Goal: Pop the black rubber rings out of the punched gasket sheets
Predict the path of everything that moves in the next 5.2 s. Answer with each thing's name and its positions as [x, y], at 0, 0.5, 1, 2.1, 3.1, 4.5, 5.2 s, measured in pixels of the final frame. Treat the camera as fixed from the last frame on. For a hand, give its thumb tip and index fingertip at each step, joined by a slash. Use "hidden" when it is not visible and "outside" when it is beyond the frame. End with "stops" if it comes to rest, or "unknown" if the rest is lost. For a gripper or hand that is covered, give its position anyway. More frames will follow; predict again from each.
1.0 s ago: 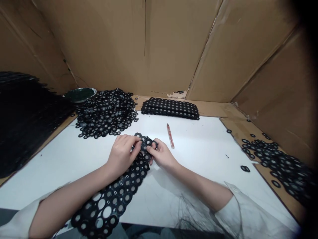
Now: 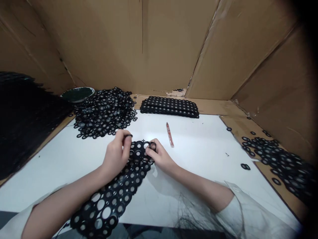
black punched rubber gasket sheet: [115, 190] [116, 191] [115, 191] [118, 192] [119, 187] [129, 169] [145, 108]
left hand: [128, 138]/[130, 136] [144, 152]/[145, 147] [130, 137]/[136, 135] [143, 153]/[146, 150] [134, 137]/[139, 139] [127, 127]/[126, 137] [136, 161]/[142, 149]
right hand: [147, 150]/[150, 149] [147, 148]/[146, 151] [145, 152]/[148, 153] [150, 143]/[152, 146] [154, 140]/[155, 147] [158, 136]/[158, 136] [171, 97]/[163, 106]

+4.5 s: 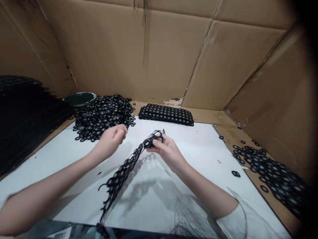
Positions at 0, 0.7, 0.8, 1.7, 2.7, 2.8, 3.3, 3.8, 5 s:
black punched rubber gasket sheet: [125, 170] [142, 115] [144, 129] [138, 149] [141, 151] [141, 150] [140, 152] [141, 151] [133, 155]
left hand: [125, 131]/[124, 141] [132, 163]/[138, 153] [125, 147]/[131, 147] [149, 157]/[146, 169] [141, 155]/[137, 162] [143, 158]/[140, 165] [149, 164]/[148, 171] [146, 155]/[144, 165] [147, 157]/[144, 167]
right hand: [153, 140]/[154, 140] [164, 107]/[157, 113] [168, 120]/[163, 130] [149, 159]/[150, 163] [151, 159]/[150, 167] [151, 159]/[151, 164] [152, 162]/[152, 165] [152, 157]/[152, 169] [152, 158]/[144, 172]

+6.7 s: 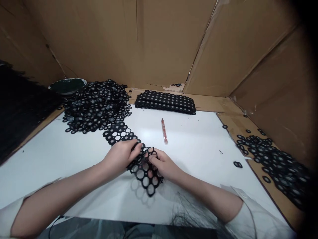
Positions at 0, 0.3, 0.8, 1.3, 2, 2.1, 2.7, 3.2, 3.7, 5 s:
black punched rubber gasket sheet: [139, 157] [137, 149] [139, 155] [140, 151] [140, 154] [138, 152] [136, 155] [140, 158] [143, 165] [141, 150]
left hand: [140, 143]/[134, 152] [143, 152]/[140, 162] [120, 124]/[120, 140] [141, 154]/[138, 160] [129, 131]/[126, 142] [122, 123]/[117, 136] [102, 86]/[98, 84] [128, 109]/[122, 112] [149, 146]/[145, 156] [127, 129]/[123, 141]
right hand: [148, 158]/[146, 158] [145, 161]/[147, 161] [149, 157]/[152, 157] [148, 159]/[153, 154] [148, 163]/[151, 158] [148, 162]/[151, 157] [150, 153]/[151, 154] [150, 152]/[152, 157] [149, 152]/[150, 157] [150, 154]/[154, 149]

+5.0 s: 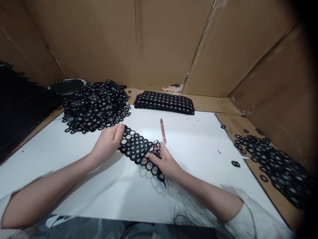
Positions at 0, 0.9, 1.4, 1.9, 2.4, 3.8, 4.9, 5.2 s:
black punched rubber gasket sheet: [140, 150] [140, 146] [142, 149] [141, 154] [144, 157] [144, 162] stops
left hand: [125, 129]/[121, 141] [144, 154]/[141, 159] [146, 153]/[143, 162] [136, 136]/[132, 146] [148, 159]/[144, 159] [151, 155]/[143, 155] [143, 153]/[142, 160] [147, 154]/[143, 161]
right hand: [148, 154]/[153, 149] [146, 158]/[147, 152] [147, 156]/[148, 152] [148, 154]/[149, 158] [147, 156]/[145, 159] [150, 154]/[146, 152] [146, 157]/[155, 153] [147, 156]/[155, 152]

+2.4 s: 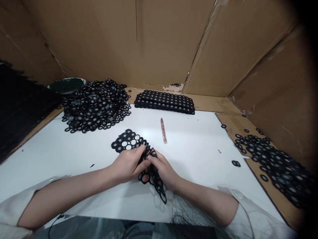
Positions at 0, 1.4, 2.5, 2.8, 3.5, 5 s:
black punched rubber gasket sheet: [145, 156] [144, 161] [146, 162] [146, 163] [146, 162] [150, 163]
left hand: [148, 158]/[145, 159] [151, 155]/[144, 155] [143, 153]/[142, 160] [147, 153]/[144, 160] [99, 92]/[99, 96] [135, 125]/[137, 132]
right hand: [147, 155]/[145, 158] [150, 154]/[146, 151] [147, 156]/[156, 153] [148, 155]/[155, 152] [151, 151]/[154, 157] [151, 156]/[155, 156]

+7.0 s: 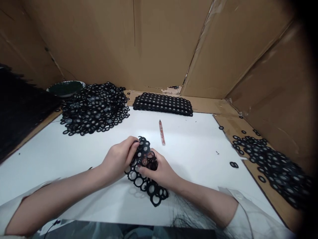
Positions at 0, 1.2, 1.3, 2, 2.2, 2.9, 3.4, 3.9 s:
black punched rubber gasket sheet: [145, 173] [148, 180] [148, 182] [149, 185] [149, 185] [148, 179] [147, 182] [150, 183]
left hand: [137, 144]/[138, 144] [126, 131]/[127, 141] [131, 135]/[130, 141] [149, 159]/[142, 159] [146, 149]/[143, 160] [92, 113]/[90, 109] [100, 115]/[99, 119] [140, 159]/[141, 159]
right hand: [141, 169]/[143, 159] [145, 162]/[141, 163] [145, 163]/[141, 163] [145, 165]/[140, 163] [145, 165]/[140, 163] [148, 155]/[147, 157] [146, 158]/[143, 160] [139, 170]/[143, 165]

